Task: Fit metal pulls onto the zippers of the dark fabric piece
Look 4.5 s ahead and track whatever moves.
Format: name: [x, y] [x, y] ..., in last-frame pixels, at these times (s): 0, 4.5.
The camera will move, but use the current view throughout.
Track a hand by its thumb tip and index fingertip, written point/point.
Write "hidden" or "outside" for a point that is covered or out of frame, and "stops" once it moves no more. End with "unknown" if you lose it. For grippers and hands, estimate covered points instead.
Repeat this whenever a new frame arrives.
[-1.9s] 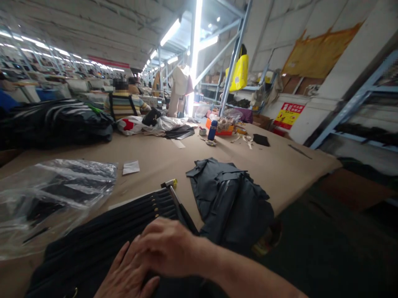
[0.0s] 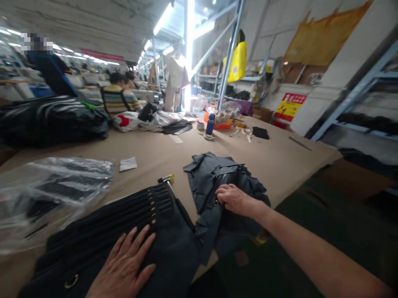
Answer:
dark fabric piece with zipper: [229, 207] [97, 265]
left hand: [150, 265]/[154, 237] [84, 284]/[91, 266]
right hand: [225, 201]/[222, 203] [102, 258]/[103, 252]

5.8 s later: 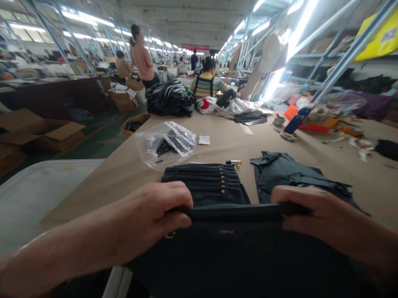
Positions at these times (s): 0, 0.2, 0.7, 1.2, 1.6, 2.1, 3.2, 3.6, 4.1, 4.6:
dark fabric piece with zipper: [230, 252] [210, 244] [199, 225] [199, 212] [208, 221] [207, 188] stops
dark fabric piece with zipper: [308, 184] [308, 184] [308, 184] [308, 184] [308, 184] [319, 222] hidden [198, 240] [202, 227] [208, 204]
left hand: [189, 215]/[187, 217] [189, 210]/[190, 209] [185, 192]/[182, 196] [184, 194]/[181, 195] [217, 220]/[221, 205] [215, 217]/[221, 202] [223, 231]/[228, 225] [188, 197]/[182, 202] [195, 191]/[195, 193] [213, 216]/[222, 207]
right hand: [261, 216]/[265, 218] [233, 204]/[233, 203] [229, 194]/[234, 202] [230, 194]/[231, 201] [231, 195]/[234, 197] [297, 190]/[290, 193] [281, 247]/[263, 234] [234, 205]/[239, 212] [229, 197]/[233, 203] [279, 176]/[262, 165]

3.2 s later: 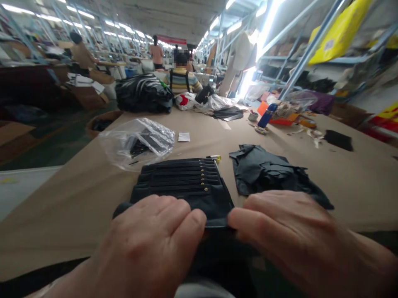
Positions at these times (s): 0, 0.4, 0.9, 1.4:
dark fabric piece with zipper: hidden [168, 244] [177, 227] [183, 204]
dark fabric piece with zipper: [280, 175] [280, 175] [280, 175] [282, 187]
left hand: [190, 231]/[197, 223] [165, 199]/[158, 205] [173, 192]/[173, 193] [194, 213]/[202, 203]
right hand: [243, 236]/[228, 226] [213, 200]/[218, 206] [209, 192]/[213, 198] [253, 167]/[239, 158]

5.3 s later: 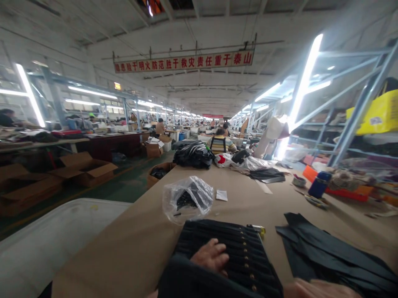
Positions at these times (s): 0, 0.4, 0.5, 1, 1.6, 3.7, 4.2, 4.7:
dark fabric piece with zipper: hidden hidden hidden outside outside [360, 290] [370, 268] outside

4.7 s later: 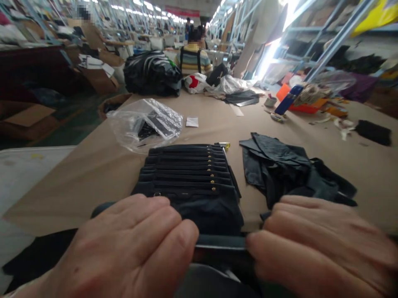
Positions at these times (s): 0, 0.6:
dark fabric piece with zipper: [219, 252] [188, 228]
left hand: [181, 241]/[190, 231] [172, 189]/[167, 193]

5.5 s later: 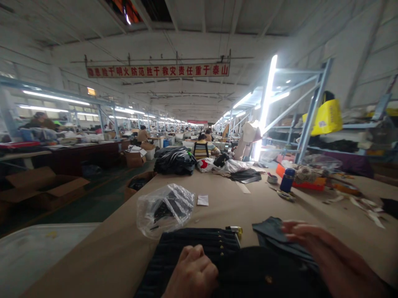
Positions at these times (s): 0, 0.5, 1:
dark fabric piece with zipper: [261, 273] outside outside
left hand: [220, 273]/[213, 279] [228, 273]/[217, 268] outside

